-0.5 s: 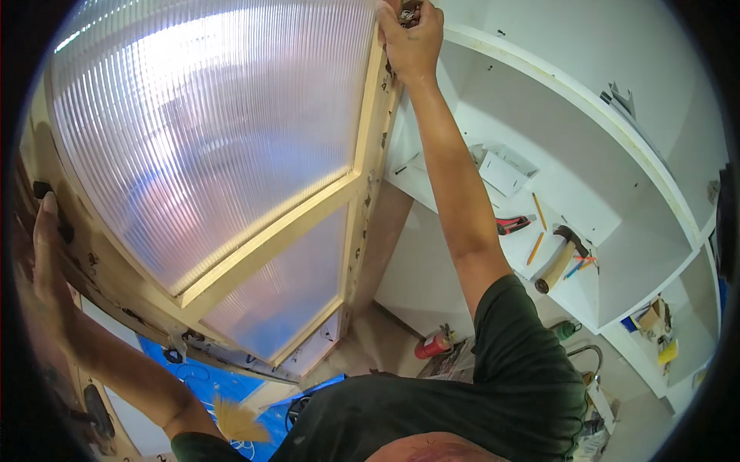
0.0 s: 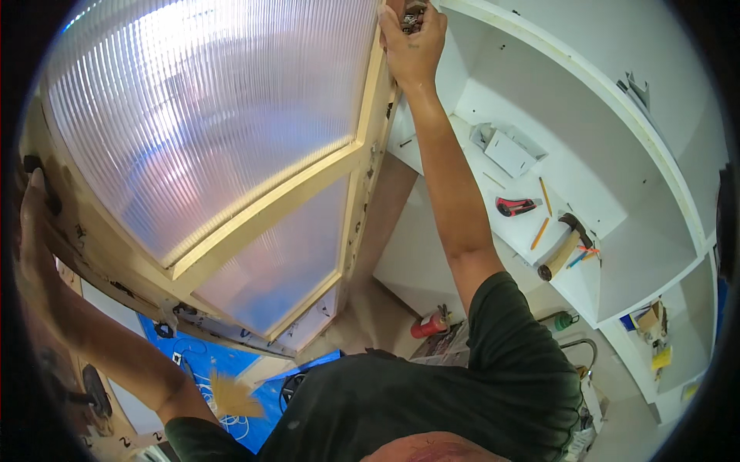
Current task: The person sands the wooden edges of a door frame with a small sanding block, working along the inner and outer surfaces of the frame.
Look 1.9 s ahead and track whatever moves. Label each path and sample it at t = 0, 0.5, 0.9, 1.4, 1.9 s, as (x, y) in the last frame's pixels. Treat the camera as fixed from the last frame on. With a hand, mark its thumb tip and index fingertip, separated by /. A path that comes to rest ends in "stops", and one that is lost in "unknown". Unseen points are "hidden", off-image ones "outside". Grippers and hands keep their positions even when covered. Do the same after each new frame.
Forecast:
small brown sanding block: (406, 16) (390, 92) (365, 258) (382, 312) (382, 313)
right hand: (380, 14)/(407, 5) (372, 105)/(397, 93) (354, 271)/(359, 252) (377, 316)/(375, 306) (378, 316)/(377, 309)

